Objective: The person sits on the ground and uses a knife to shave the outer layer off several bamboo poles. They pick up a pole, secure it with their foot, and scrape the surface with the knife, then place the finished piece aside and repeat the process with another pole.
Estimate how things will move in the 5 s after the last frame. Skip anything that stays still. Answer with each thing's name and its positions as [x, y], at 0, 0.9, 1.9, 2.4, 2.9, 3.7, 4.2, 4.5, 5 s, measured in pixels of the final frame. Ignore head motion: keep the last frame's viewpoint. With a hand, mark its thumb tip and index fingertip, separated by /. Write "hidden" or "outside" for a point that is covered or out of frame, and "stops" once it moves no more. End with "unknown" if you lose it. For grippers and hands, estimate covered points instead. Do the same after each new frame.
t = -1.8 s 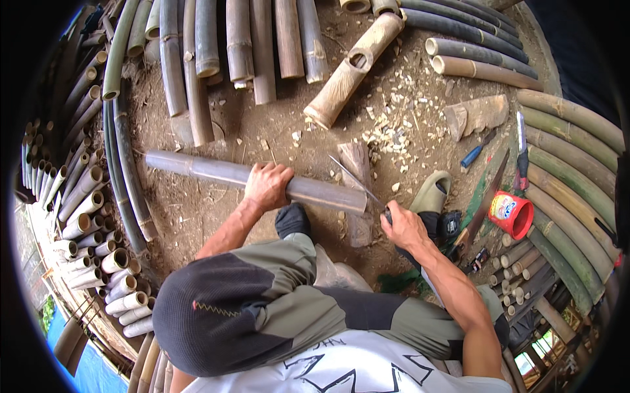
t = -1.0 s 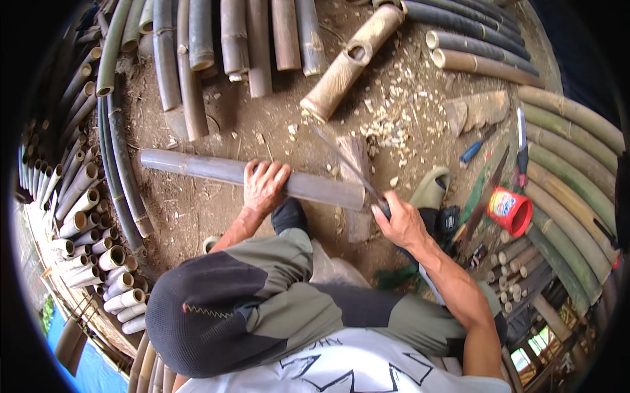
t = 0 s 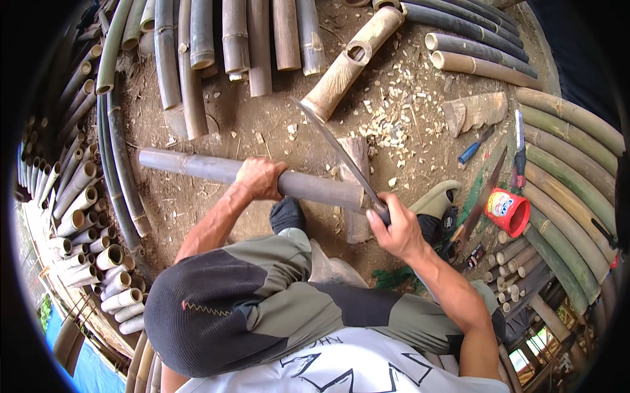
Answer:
long knife: [350, 165] [347, 176] [368, 185] [355, 169] [357, 185] [369, 182] [368, 181] [349, 172] [370, 179]
left hand: [280, 197]/[281, 177] [283, 179]/[286, 166] [281, 197]/[283, 174] [280, 196]/[283, 176] [285, 191]/[287, 175] [284, 182]/[289, 168] [284, 202]/[290, 175] [287, 203]/[286, 180] [287, 195]/[288, 179]
right hand: [372, 211]/[381, 199] [373, 212]/[381, 200] [385, 218]/[395, 206] [377, 219]/[387, 204] [380, 219]/[390, 208] [385, 210]/[394, 201] [389, 212]/[398, 206] [378, 220]/[388, 205] [388, 212]/[395, 204]

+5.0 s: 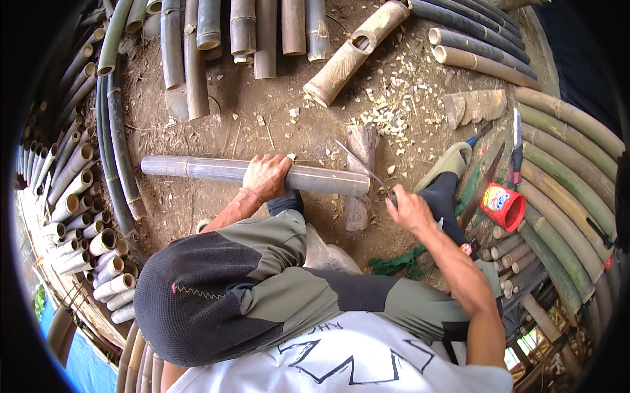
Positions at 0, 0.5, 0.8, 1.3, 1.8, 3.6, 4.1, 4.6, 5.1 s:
long knife: [367, 170] [356, 152] [366, 168] [367, 172] [388, 166] [343, 148] [344, 165] [347, 160] [338, 135]
dark grey bamboo pole: [255, 173] [256, 178] [257, 176] [258, 178] [249, 176] [241, 159] [241, 159] [240, 162] [240, 165]
left hand: [284, 184]/[286, 168] [281, 180]/[286, 166] [285, 185]/[290, 160] [288, 187]/[289, 171] [258, 189]/[259, 169] [269, 179]/[271, 161] [269, 178]/[275, 160] [273, 179]/[276, 160] [275, 177]/[275, 158]
right hand: [384, 203]/[392, 195] [379, 201]/[388, 192] [386, 197]/[395, 190] [383, 202]/[393, 194] [379, 205]/[388, 200] [357, 199]/[368, 190] [364, 196]/[374, 192] [365, 197]/[372, 192] [356, 196]/[366, 185]

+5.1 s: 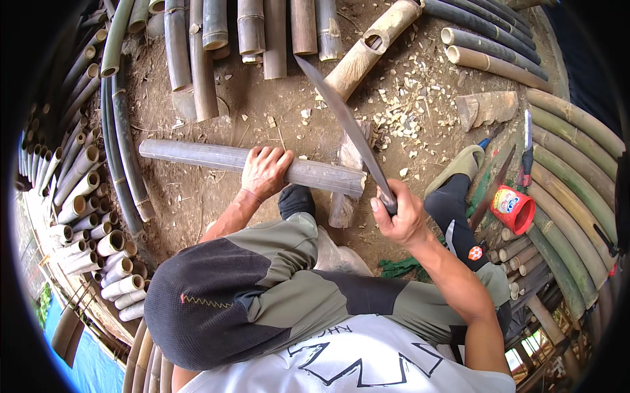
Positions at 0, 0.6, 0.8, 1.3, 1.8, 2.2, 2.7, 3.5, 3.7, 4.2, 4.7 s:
long knife: [356, 136] [363, 165] [361, 148] [365, 164] [355, 148] [364, 163] [362, 170] [370, 167] [367, 136] [368, 168] [364, 151]
dark grey bamboo pole: [252, 162] [252, 144] [252, 147] [252, 142] [252, 148] [254, 150] [256, 149] [255, 152] [255, 154] stops
left hand: [288, 175]/[289, 155] [267, 165]/[277, 145] [268, 167]/[277, 147] [270, 163]/[279, 145] [275, 160]/[281, 143] [270, 172]/[282, 141] [278, 172]/[282, 153] [277, 168]/[285, 151] [280, 169]/[286, 149] [281, 165]/[288, 149] [275, 178]/[280, 158]
right hand: [373, 199]/[383, 188] [381, 204]/[390, 194] [376, 204]/[385, 193] [381, 195]/[390, 192] [372, 198]/[382, 188] [379, 202]/[389, 193] [379, 200]/[388, 190] [385, 201]/[394, 196] [378, 201]/[389, 187] [382, 200]/[392, 195] [381, 209]/[392, 194]

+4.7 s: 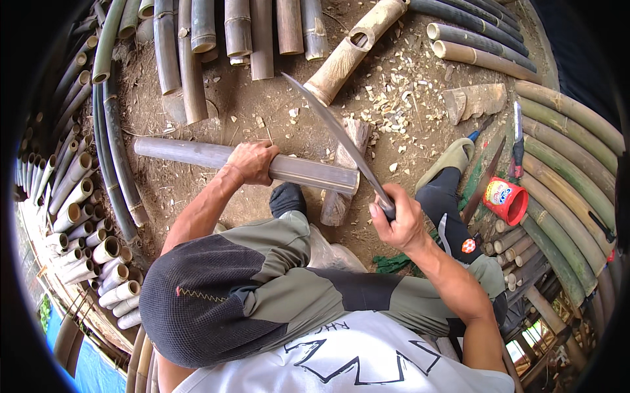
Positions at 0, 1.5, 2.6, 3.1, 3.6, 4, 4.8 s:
long knife: [350, 147] [367, 165] [362, 174] [358, 166] [397, 154] [487, 161] [347, 176]
dark grey bamboo pole: [246, 161] [247, 157] [248, 161] [248, 161] [244, 161] [216, 67] [337, 221]
left hand: [266, 179]/[269, 159] [268, 181]/[273, 150] [273, 170]/[276, 153] [273, 164]/[276, 153] [239, 165]/[240, 135] [167, 131]/[178, 75] [345, 241]/[338, 217]
right hand: [370, 204]/[381, 189] [384, 203]/[393, 192] [376, 200]/[387, 191] [379, 202]/[387, 194] [400, 201]/[407, 196] [467, 186]/[469, 185] [374, 203]/[384, 204]

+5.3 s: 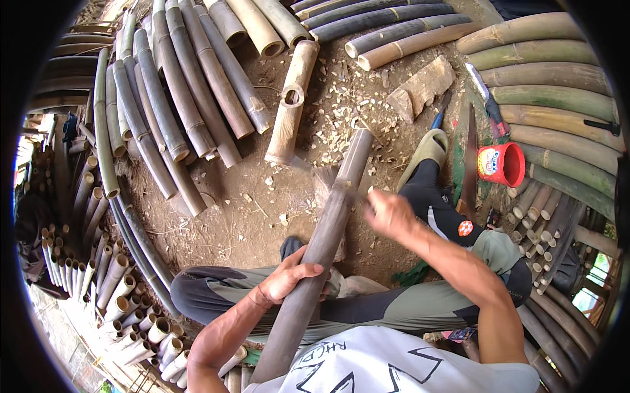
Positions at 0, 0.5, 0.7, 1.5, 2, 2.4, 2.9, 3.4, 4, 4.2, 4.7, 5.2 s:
long knife: [340, 187] [327, 189] [354, 158] [340, 145] [332, 146] [302, 208] [295, 203] [306, 184] [297, 194] [285, 211] [292, 188] [299, 165]
dark grey bamboo pole: [319, 255] [317, 249] [319, 247] [310, 242] [306, 238] [301, 238] [302, 236] [299, 235] [300, 232] [297, 231] [296, 228] [294, 225]
left hand: [319, 266]/[325, 254] [315, 253]/[324, 260] [312, 253]/[322, 260] [299, 241]/[319, 253] [291, 234]/[316, 247] [282, 234]/[314, 252] [280, 229]/[315, 248] [277, 230]/[312, 250] [274, 229]/[309, 248] stops
right hand: [366, 206]/[373, 204] [351, 215]/[359, 212] [370, 188]/[378, 187] [361, 175]/[369, 176] [354, 172]/[362, 176] [333, 198]/[344, 197] [336, 192]/[344, 193] [336, 190]/[341, 187] [331, 186]/[337, 184] [319, 197]/[328, 197] [328, 183]/[338, 184] [334, 177]/[341, 180]

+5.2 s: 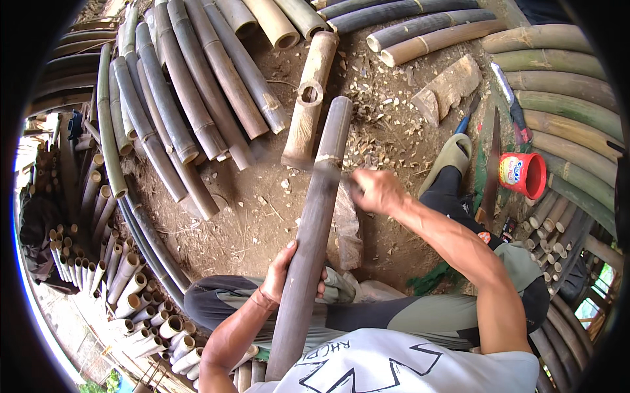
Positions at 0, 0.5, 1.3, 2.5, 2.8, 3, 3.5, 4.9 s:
long knife: [317, 169] [316, 155] [314, 165] [381, 71] [401, 143] [392, 154] hidden [388, 159]
dark grey bamboo pole: [312, 237] [316, 241] [317, 235] [130, 345] [123, 273] [142, 204] [396, 59] outside
left hand: [288, 239]/[325, 255] [306, 245]/[321, 258] [284, 238]/[321, 252] [179, 297]/[181, 255] [187, 264]/[154, 249] [199, 243]/[175, 222] [314, 187]/[299, 138] [234, 158]/[264, 145]
right hand: [354, 183]/[361, 186] [361, 177]/[367, 175] [351, 178]/[359, 180] [370, 141]/[369, 148] [392, 162]/[398, 168] [392, 190]/[411, 169] [368, 70]/[363, 79] [394, 187]/[408, 173]

